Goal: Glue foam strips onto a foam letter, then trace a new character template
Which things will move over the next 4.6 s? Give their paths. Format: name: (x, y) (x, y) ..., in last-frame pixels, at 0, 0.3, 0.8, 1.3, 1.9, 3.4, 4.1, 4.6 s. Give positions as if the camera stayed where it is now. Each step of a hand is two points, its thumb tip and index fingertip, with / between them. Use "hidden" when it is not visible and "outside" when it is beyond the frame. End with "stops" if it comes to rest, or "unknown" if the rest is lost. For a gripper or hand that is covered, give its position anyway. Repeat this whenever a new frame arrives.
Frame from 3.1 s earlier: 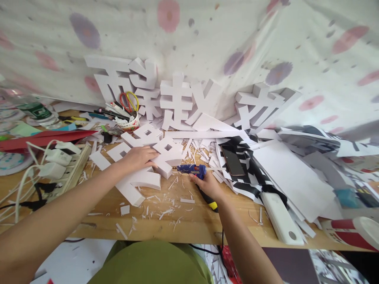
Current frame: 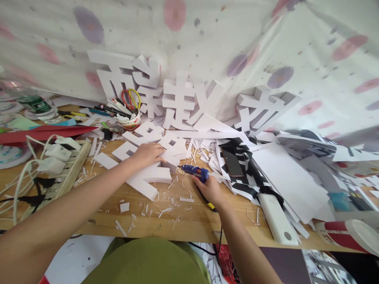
white foam character 磊: (142, 160) (143, 160) (146, 160) (146, 159) (144, 165) stops
blue hot glue gun: (195, 171) (195, 174) (192, 179) (191, 179) (191, 178) (163, 175) (170, 177) (172, 178)
left hand: (165, 158)/(165, 153) (164, 158)/(165, 151) (150, 152)/(156, 147) (158, 156)/(158, 154) (154, 159)/(152, 156) (148, 160)/(154, 159) stops
right hand: (192, 176)/(192, 176) (192, 179)/(193, 178) (188, 183)/(190, 179) (187, 183)/(190, 179) (188, 182)/(190, 176) (168, 177)/(164, 169) (176, 179)/(172, 172) (177, 181)/(174, 174)

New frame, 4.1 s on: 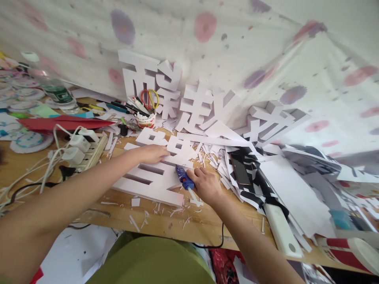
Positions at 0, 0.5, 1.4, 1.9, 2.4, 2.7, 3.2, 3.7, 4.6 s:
blue hot glue gun: (185, 178) (186, 179) (191, 181) (191, 181) (198, 182) (202, 184) (225, 172) (221, 173) (221, 173)
left hand: (165, 159)/(168, 160) (164, 159)/(169, 159) (164, 159)/(169, 159) (165, 159)/(168, 160) (164, 159)/(167, 160) (164, 159)/(169, 159) (167, 161)/(171, 159) (168, 161)/(169, 162) (175, 148)/(176, 150)
right hand: (190, 181)/(187, 174) (192, 183)/(189, 176) (196, 184)/(195, 178) (197, 184)/(195, 177) (204, 185)/(201, 179) (209, 186)/(205, 180) (220, 174)/(220, 178) (220, 178)/(223, 177) (182, 152)/(183, 145)

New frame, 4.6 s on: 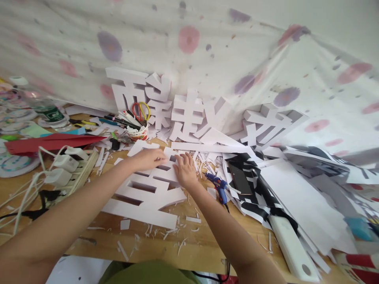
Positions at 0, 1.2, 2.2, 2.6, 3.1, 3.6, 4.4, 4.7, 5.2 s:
left hand: (166, 161)/(167, 163) (169, 158)/(166, 149) (165, 156)/(166, 149) (165, 157)/(165, 149) (167, 153)/(166, 143) (173, 156)/(171, 145) stops
right hand: (175, 165)/(175, 156) (173, 153)/(176, 144) (172, 157)/(173, 151) (170, 159)/(176, 152) (174, 159)/(176, 154) (177, 156)/(179, 151) (181, 153)/(184, 145) (178, 155)/(182, 149) (182, 150)/(183, 142)

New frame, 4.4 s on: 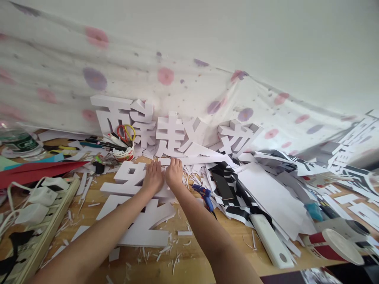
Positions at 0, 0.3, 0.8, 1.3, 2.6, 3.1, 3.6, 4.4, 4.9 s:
left hand: (162, 170)/(159, 162) (162, 170)/(159, 162) (161, 170)/(158, 161) (161, 172)/(159, 162) (137, 166)/(138, 159) (122, 166)/(125, 164) (100, 195)/(101, 193) (89, 226)/(94, 215) (93, 241)/(93, 227)
right hand: (168, 168)/(170, 160) (165, 170)/(168, 164) (168, 165)/(169, 158) (170, 163)/(170, 156) (172, 161)/(172, 156) (173, 163)/(173, 159) (176, 197)/(176, 191) (179, 202)/(174, 203) (172, 221)/(169, 202)

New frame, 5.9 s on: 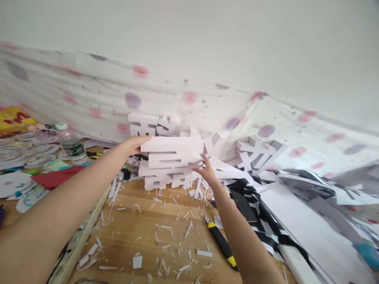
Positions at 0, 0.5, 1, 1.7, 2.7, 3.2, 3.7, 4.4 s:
white foam character 磊: (172, 161) (170, 162) (164, 180) (153, 220) (163, 200) (168, 198) (165, 195) (164, 198)
right hand: (192, 168)/(202, 155) (203, 166)/(198, 162) (192, 183)/(193, 174) (198, 193)/(189, 174) (198, 191)/(199, 182) (239, 189)/(214, 173) (223, 187)/(210, 173) (220, 225)/(208, 181)

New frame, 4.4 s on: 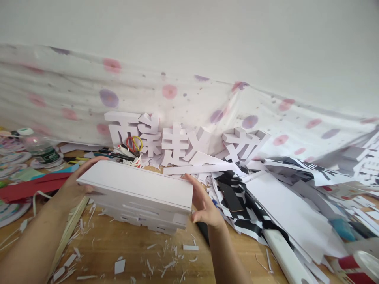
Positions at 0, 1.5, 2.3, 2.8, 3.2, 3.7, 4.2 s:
white foam character 磊: (138, 199) (147, 185) (147, 183) (149, 183) (148, 182) (152, 180) (161, 181)
left hand: (95, 184)/(104, 159) (109, 149)/(116, 152) (117, 163)/(121, 165) (118, 178)/(123, 177) (119, 178)/(122, 178) (126, 171)/(130, 173) (134, 167)/(138, 168)
right hand: (191, 221)/(184, 177) (183, 148)/(183, 148) (167, 171)/(173, 164) (170, 171)/(176, 167) (179, 174)/(181, 169) (184, 177)/(182, 178) (193, 177)/(192, 180)

